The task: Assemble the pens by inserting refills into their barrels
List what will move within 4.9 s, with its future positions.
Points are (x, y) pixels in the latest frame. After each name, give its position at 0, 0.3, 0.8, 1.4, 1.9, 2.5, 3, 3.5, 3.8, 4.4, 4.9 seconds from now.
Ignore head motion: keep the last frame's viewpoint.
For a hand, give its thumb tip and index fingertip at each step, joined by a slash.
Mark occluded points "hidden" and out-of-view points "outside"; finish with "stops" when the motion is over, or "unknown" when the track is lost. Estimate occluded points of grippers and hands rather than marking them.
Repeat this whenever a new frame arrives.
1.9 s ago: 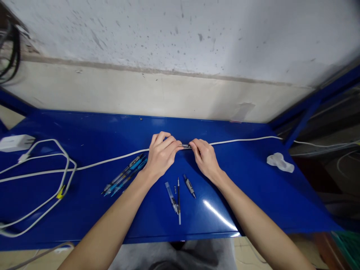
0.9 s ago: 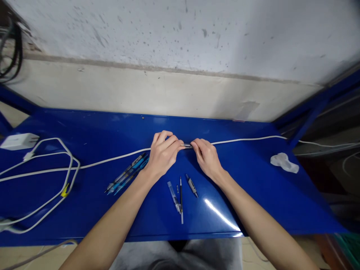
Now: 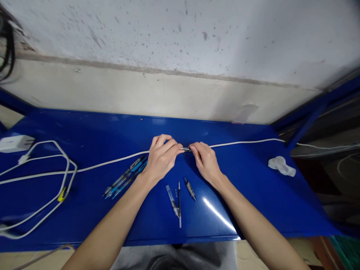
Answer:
black pen with grey grip: (183, 149) (184, 148) (185, 148) (158, 172) (145, 203) (130, 191) stops
clear pen barrel: (172, 200) (172, 200) (172, 200) (172, 200) (172, 200) (172, 200) (169, 189) (157, 193) (159, 199) (171, 148) hidden
black ink refill: (180, 203) (180, 203) (180, 203) (180, 203) (180, 203) (180, 203) (180, 203) (180, 203) (178, 197) (194, 144) (196, 134)
left hand: (184, 149)/(184, 148) (183, 148)/(184, 148) (183, 149)/(184, 148) (157, 172)/(155, 172) (147, 200)/(145, 200) (158, 196)/(162, 192) (165, 187)/(163, 189) (158, 192)/(154, 202) (162, 199)/(159, 206) (172, 150)/(178, 146) (191, 154)/(191, 154)
right hand: (192, 147)/(188, 152) (192, 147)/(187, 150) (192, 147)/(188, 148) (206, 141)/(197, 141) (193, 146)/(189, 151) (186, 203)/(181, 185) (180, 236)/(171, 178) (177, 232)/(171, 178) (175, 223)/(170, 173) (191, 163)/(206, 123) (191, 146)/(203, 127)

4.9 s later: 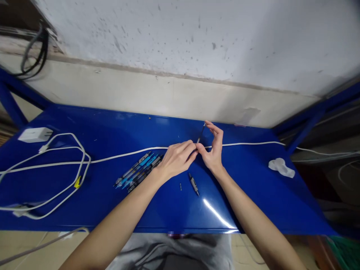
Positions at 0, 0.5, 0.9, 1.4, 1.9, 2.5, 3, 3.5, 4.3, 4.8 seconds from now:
clear pen barrel: hidden hidden hidden (188, 148) (186, 146) (180, 145) hidden hidden hidden hidden
black ink refill: (201, 133) (197, 134) (199, 134) (202, 136) (190, 144) (184, 143) (186, 140) (188, 143) (188, 146) hidden
small metal spring: (181, 187) (181, 187) (181, 187) (181, 187) (181, 187) (181, 187) (192, 166) (203, 144) (190, 146) hidden
left hand: (196, 150)/(196, 151) (191, 147)/(192, 145) (191, 147)/(193, 144) (193, 147)/(193, 147) (190, 145)/(191, 143) (183, 144)/(182, 148) (181, 144)/(187, 141) (175, 148)/(187, 142) (189, 149)/(186, 151) (187, 149)/(189, 150)
right hand: (197, 143)/(208, 126) (192, 142)/(197, 131) (192, 142)/(196, 133) (210, 141)/(203, 133) (202, 141)/(206, 133) (188, 155)/(190, 154) (180, 191)/(178, 187) (199, 142)/(200, 143) (192, 146)/(190, 146) (189, 149)/(191, 148)

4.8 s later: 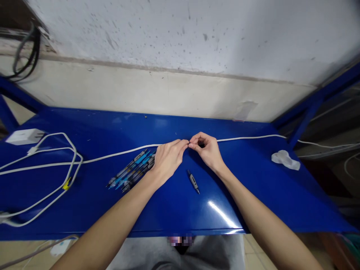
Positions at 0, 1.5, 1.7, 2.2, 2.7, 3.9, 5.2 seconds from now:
grey pen grip with tip: (193, 182) (193, 182) (193, 178) (194, 159) (195, 139) (193, 140) (192, 143)
left hand: (186, 145)/(188, 146) (186, 142)/(192, 136) (190, 142)/(193, 137) (188, 140)/(188, 141) (188, 141)/(188, 145) (188, 142)/(188, 143) (184, 148)/(193, 131)
right hand: (188, 143)/(190, 143) (190, 163)/(189, 155) (195, 162)/(191, 162) (193, 147)/(194, 151) (196, 136)/(190, 138) (194, 137)/(189, 139) (190, 145)/(186, 143)

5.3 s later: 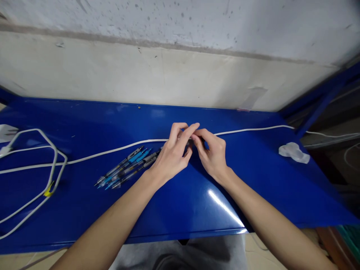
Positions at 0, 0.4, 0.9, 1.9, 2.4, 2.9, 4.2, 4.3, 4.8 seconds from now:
clear pen barrel: (182, 142) (175, 141) (186, 139) (182, 133) (184, 135) (186, 133) (186, 137) (185, 139) (142, 191)
grey pen grip with tip: (196, 140) (195, 140) (201, 137) (200, 133) (203, 135) (204, 133) (204, 136) (202, 137) (162, 175)
left hand: (187, 145)/(200, 126) (182, 148)/(198, 124) (188, 138)/(193, 137) (183, 133)/(190, 130) (185, 133)/(185, 127) (182, 129)/(183, 131) (190, 138)/(190, 135) (189, 139)/(190, 135) (139, 196)/(143, 190)
right hand: (193, 137)/(189, 139) (186, 140)/(185, 139) (199, 126)/(204, 139) (195, 131)/(193, 127) (198, 127)/(201, 141) (200, 125)/(195, 128) (207, 125)/(200, 121) (207, 125)/(198, 124) (206, 126)/(200, 133)

